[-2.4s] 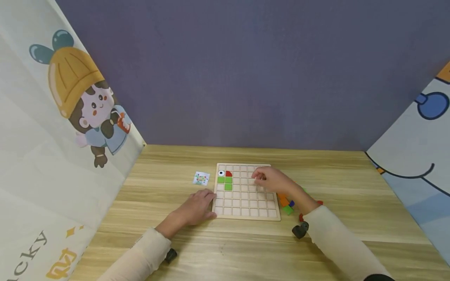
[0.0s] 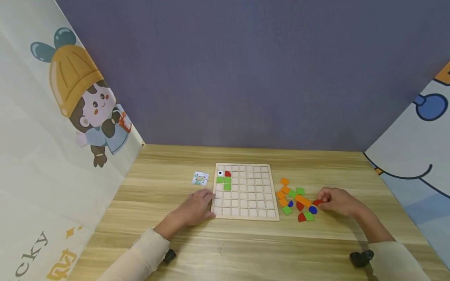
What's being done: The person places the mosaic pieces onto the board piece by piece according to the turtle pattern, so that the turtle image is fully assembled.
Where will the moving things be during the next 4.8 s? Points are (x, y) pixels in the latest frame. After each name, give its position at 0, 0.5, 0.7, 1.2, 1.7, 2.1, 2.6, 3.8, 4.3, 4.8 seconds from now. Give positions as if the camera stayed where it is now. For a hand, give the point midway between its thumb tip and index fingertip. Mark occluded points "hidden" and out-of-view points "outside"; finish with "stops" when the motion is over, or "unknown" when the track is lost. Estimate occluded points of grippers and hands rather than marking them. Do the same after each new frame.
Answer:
red quarter-circle tile: (317, 203) (316, 202) (316, 202) (311, 194) (295, 189) (282, 189) (259, 190) (228, 193) (223, 193) (223, 194)
right hand: (322, 206) (321, 206) (321, 206) (315, 198) (300, 191) (285, 189) (261, 188) (229, 192) (224, 192) (225, 192)

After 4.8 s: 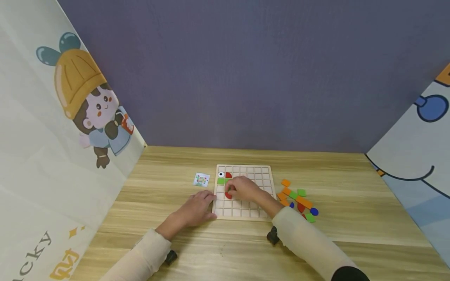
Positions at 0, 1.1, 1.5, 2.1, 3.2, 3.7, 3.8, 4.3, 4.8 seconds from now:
red quarter-circle tile: (301, 208) (301, 208) (301, 208) (301, 208) (302, 207) (299, 201) (297, 200) (282, 192) (266, 185)
right hand: (230, 193) (260, 186) (279, 193) (298, 203) (306, 209) (303, 202) (301, 199) (284, 190) (268, 184)

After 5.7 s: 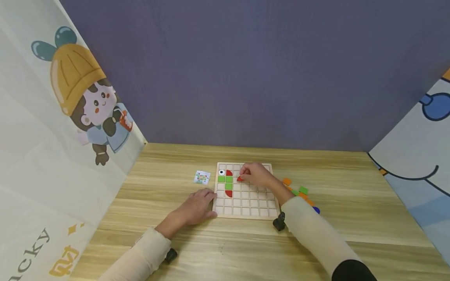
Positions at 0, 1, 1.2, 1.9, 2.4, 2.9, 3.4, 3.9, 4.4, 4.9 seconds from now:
orange square tile: (287, 181) (287, 181) (287, 181) (287, 181) (287, 181) (287, 181) (290, 174) (291, 174) (292, 174) (283, 172)
right hand: (243, 178) (239, 183) (240, 181) (260, 172) (278, 173) (290, 175) (290, 175) (292, 177) (294, 174) (284, 172)

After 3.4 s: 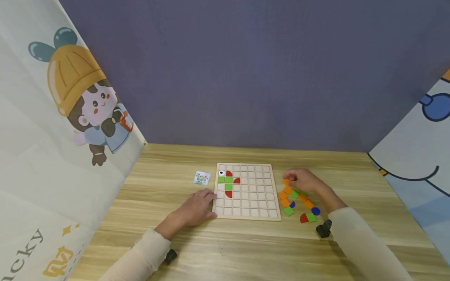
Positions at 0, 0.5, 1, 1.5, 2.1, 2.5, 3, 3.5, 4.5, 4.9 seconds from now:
orange square tile: (286, 182) (287, 181) (288, 181) (278, 179) (258, 181) (249, 182) (239, 186) (237, 186) (237, 193) (237, 193)
right hand: (288, 182) (290, 184) (291, 181) (282, 178) (262, 180) (252, 182) (242, 185) (240, 185) (261, 185) (275, 190)

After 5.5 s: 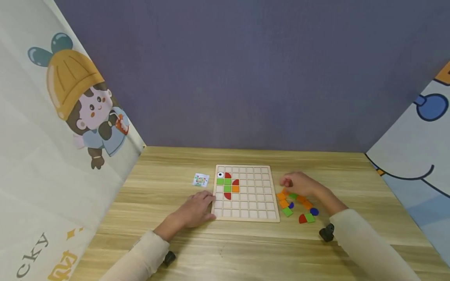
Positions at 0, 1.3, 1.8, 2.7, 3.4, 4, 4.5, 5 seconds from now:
orange square tile: (285, 191) (285, 185) (273, 184) (244, 186) (237, 191) stops
right hand: (285, 189) (286, 184) (275, 182) (246, 186) (239, 191) (240, 190) (251, 184) (265, 183)

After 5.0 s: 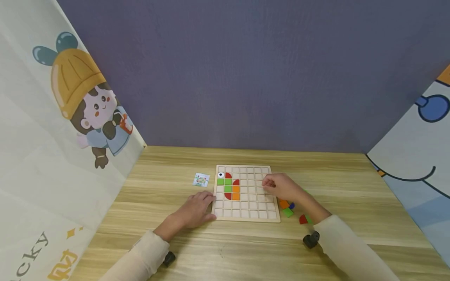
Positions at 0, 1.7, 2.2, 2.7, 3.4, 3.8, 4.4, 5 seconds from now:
blue semicircle tile: (292, 206) (291, 207) (291, 206) (281, 201) (268, 195) (255, 198) (242, 204) (237, 206)
right hand: (266, 189) (293, 209) (295, 209) (289, 200) (272, 198) (257, 198) (245, 205) (240, 208)

